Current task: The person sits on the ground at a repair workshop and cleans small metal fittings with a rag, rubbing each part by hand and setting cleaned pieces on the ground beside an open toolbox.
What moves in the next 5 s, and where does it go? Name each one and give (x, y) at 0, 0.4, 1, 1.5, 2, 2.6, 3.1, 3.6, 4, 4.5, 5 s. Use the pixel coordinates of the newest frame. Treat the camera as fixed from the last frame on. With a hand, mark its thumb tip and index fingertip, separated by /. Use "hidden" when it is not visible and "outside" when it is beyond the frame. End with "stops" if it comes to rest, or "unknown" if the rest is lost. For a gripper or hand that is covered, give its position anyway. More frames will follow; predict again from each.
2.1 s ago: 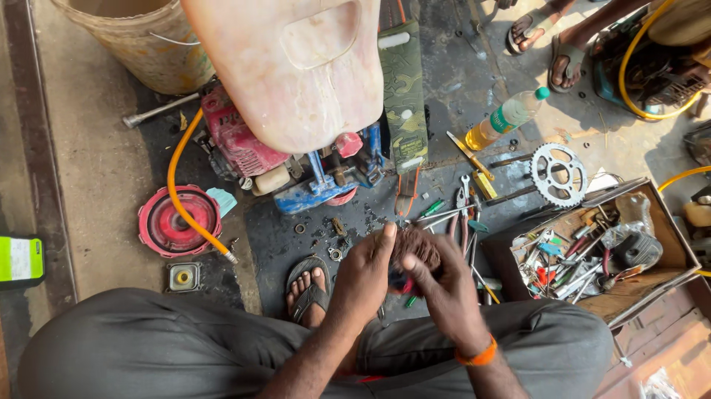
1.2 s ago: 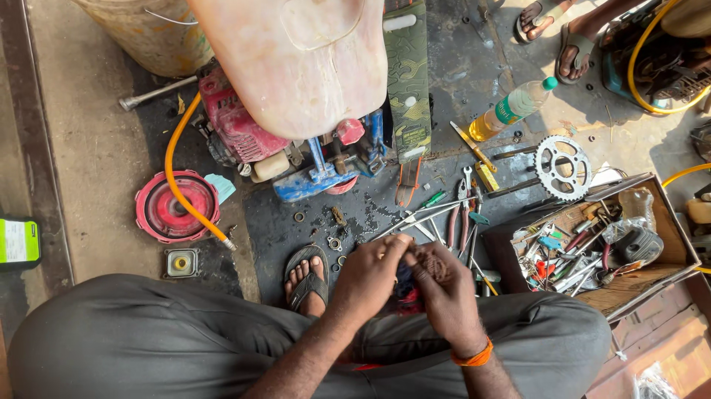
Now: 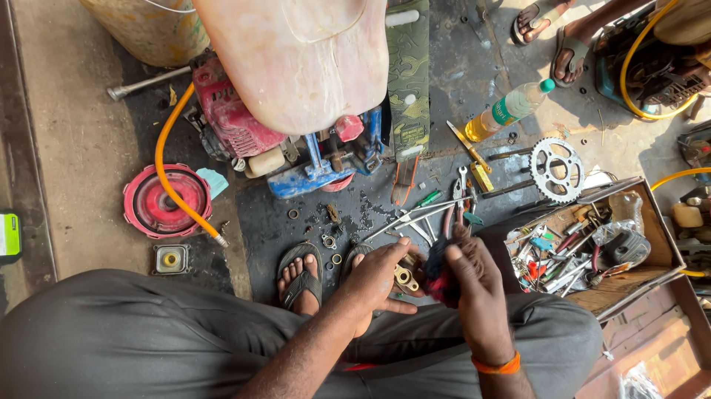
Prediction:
dark blue, red and brown rag: (447, 272) (414, 273) (436, 283) (437, 277) (422, 276) (413, 290) (420, 262) (435, 279) (367, 267) (403, 275) (425, 260)
brass pump fitting: (407, 276) (405, 278) (402, 282) (406, 274) (399, 275) (391, 277) (389, 256) (371, 231) (360, 242) (395, 258) (408, 267)
left hand: (402, 242)/(419, 254) (397, 259)/(406, 261) (398, 250)/(411, 259) (412, 247)/(424, 245) (414, 253)/(416, 253) (406, 254)/(417, 254) (386, 229)/(404, 232) (359, 209)/(381, 212) (348, 214)/(357, 227) (401, 233)/(407, 220) (418, 247)/(417, 230)
right hand: (448, 254)/(443, 245) (403, 278)/(406, 262) (435, 256)/(428, 243) (439, 272)/(436, 251) (419, 272)/(409, 256) (414, 291)/(408, 265) (434, 252)/(426, 238) (460, 246)/(441, 235) (394, 286)/(387, 268) (449, 248)/(418, 228) (446, 241)/(425, 223)

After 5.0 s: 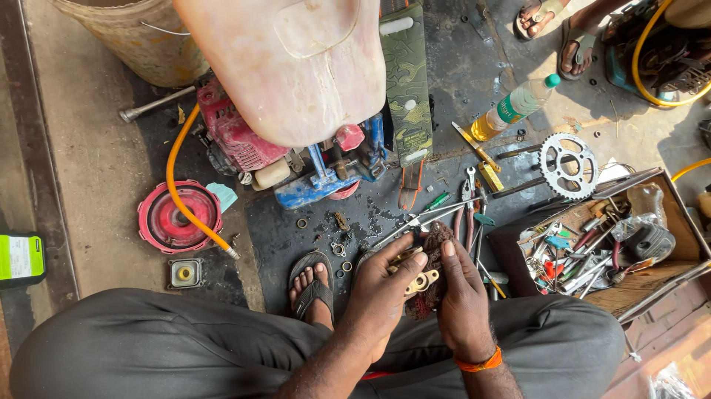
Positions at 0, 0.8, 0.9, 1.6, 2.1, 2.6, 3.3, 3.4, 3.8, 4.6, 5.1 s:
dark blue, red and brown rag: (433, 266) (471, 248) (452, 248) (460, 271) stops
brass pump fitting: (417, 274) (302, 230) (299, 235) (292, 241) (288, 245) stops
oval metal flange washer: (338, 249) (338, 249) (338, 249) (338, 249) (352, 252) (372, 256) (367, 256) (368, 258) hidden hidden hidden
left hand: (422, 255)/(421, 237) (295, 210)/(294, 221) (293, 219)/(286, 228) (280, 219)/(271, 223) (330, 205)/(315, 212) (366, 245)/(370, 241) (370, 255)/(368, 248) (375, 259)/(372, 249) (390, 253)/(379, 259) (349, 241)/(341, 246) (395, 244)/(402, 239)
right hand: (451, 248)/(430, 229) (457, 216)/(462, 225) (444, 240)/(449, 241) (342, 242)/(350, 229) (326, 248)/(327, 231) (383, 261)/(372, 250) (380, 267)/(381, 258) (379, 269)/(380, 258) (388, 265)/(391, 258) (389, 254)/(391, 253) (408, 242)/(404, 241)

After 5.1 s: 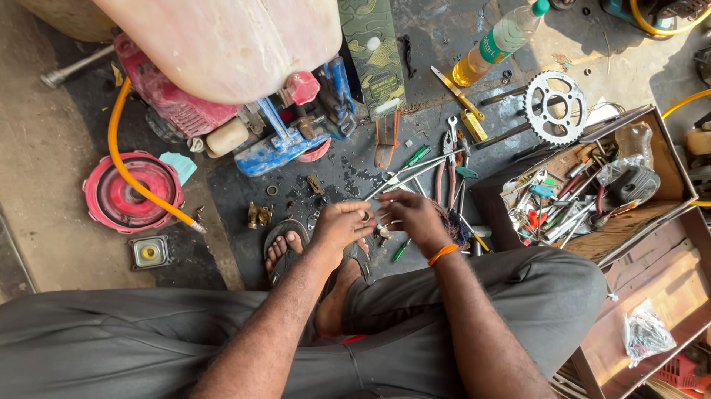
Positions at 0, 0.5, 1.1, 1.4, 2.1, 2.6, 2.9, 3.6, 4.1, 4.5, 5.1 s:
small brass ring: (363, 215) (364, 210) (334, 210) (341, 209) (347, 213) (361, 213) (362, 215) (349, 216) (355, 213) (352, 211) (335, 214)
small green-handled screwdriver: (401, 250) (400, 254) (397, 259) (373, 235) (354, 228) (354, 227) (354, 226) (354, 225) (355, 221) (365, 224) (386, 213)
left hand: (366, 207)/(374, 201) (359, 200)/(369, 191) (324, 204)/(345, 192) (333, 208)/(349, 193) (336, 207)/(350, 198) (347, 206)/(364, 200) (352, 207)/(368, 202) (338, 207)/(352, 201) (343, 211)/(359, 197) (336, 203)/(355, 193) (334, 208)/(339, 196)
right hand: (380, 204)/(376, 204) (388, 242)/(400, 249) (396, 279)/(391, 271) (375, 246)/(355, 252) (365, 233)/(352, 252) (365, 231)/(359, 244) (368, 231)/(368, 242) (365, 234)/(367, 244) (368, 229)/(363, 247) (373, 229)/(373, 220) (380, 212)/(379, 210)

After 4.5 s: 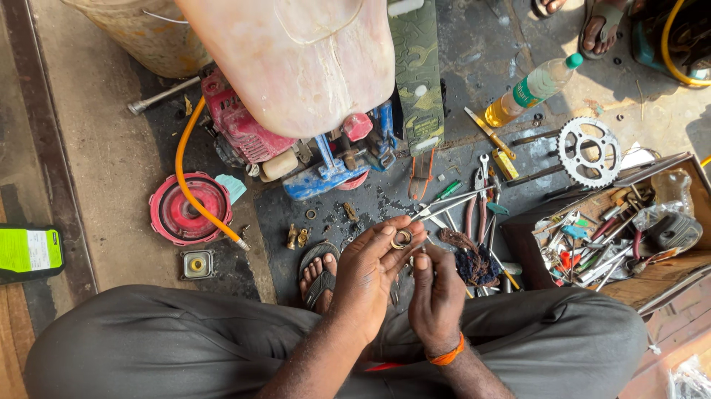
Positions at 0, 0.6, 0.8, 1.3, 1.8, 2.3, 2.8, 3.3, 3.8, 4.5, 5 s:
dark blue, red and brown rag: (472, 263) (472, 263) (472, 263) (472, 263) (466, 244) (398, 239) (426, 234) (422, 256) (427, 268) (512, 271) (449, 259)
small brass ring: (401, 238) (377, 240) (360, 227) (366, 224) (382, 222) hidden hidden hidden hidden hidden hidden
small green-handled screwdriver: (423, 249) (434, 241) (436, 239) (440, 236) (419, 274) hidden hidden hidden hidden hidden hidden
left hand: (387, 230)/(404, 222) (377, 234)/(381, 224) (358, 224)/(363, 213) (362, 221)/(369, 210) (365, 209)/(386, 206) (397, 230)/(405, 245) (426, 258)/(422, 243) (410, 254)/(408, 247) (414, 264)/(417, 265) (433, 261)/(436, 269) (430, 273)/(424, 253)
right hand: (419, 256)/(419, 248) (420, 240)/(419, 239) (482, 170)/(474, 166) (444, 249)/(445, 246) (469, 234)/(481, 231) (396, 259)/(399, 239) (445, 229)/(434, 219) (412, 274)/(425, 246) (427, 289)/(437, 255) (536, 257)/(506, 255) (472, 271)/(460, 250)

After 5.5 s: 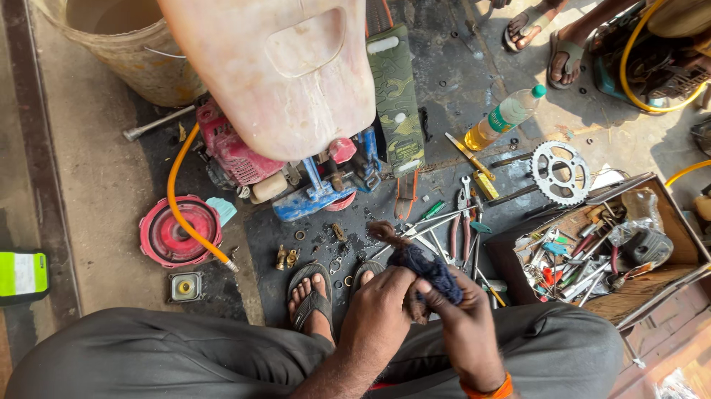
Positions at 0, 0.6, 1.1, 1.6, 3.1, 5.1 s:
dark blue, red and brown rag: (425, 275) (479, 281) (452, 293) (466, 293) (445, 299) (490, 259)
left hand: (413, 297)/(409, 284) (445, 302)/(440, 284) (439, 317)/(434, 305) (450, 323)/(446, 308) (425, 290)/(414, 290) (358, 268)/(348, 257)
right hand: (422, 283)/(420, 278) (504, 256)/(466, 248) (447, 288)/(440, 285) (477, 287)/(458, 280) (438, 312)/(442, 285) (482, 264)/(489, 257)

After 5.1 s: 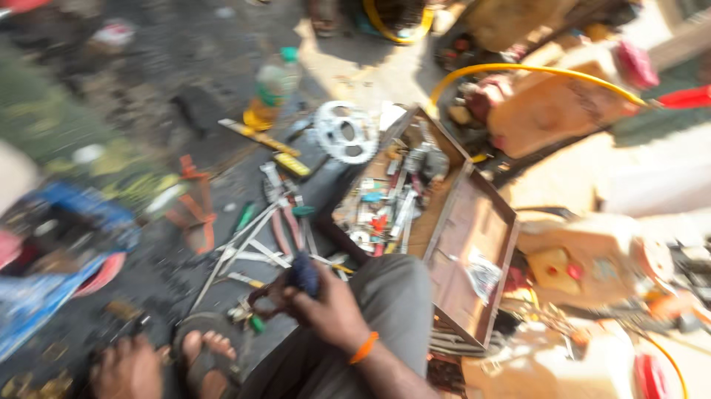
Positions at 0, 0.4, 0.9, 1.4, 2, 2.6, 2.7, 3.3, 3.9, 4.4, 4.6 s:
dark blue, red and brown rag: (298, 279) (315, 276) (305, 280) (317, 299) outside outside outside (250, 324) (244, 340) (198, 392) (201, 392)
oval metal flange washer: hidden hidden hidden hidden hidden hidden hidden (208, 375) (189, 385) (172, 395) hidden
right hand: (291, 292)/(296, 276) (308, 293)/(317, 271) (304, 301)/(310, 276) (308, 313)/(313, 292) outside/(176, 382) outside outside (234, 353)/(220, 341) (248, 324)/(221, 343) (204, 398)/outside (212, 387)/outside

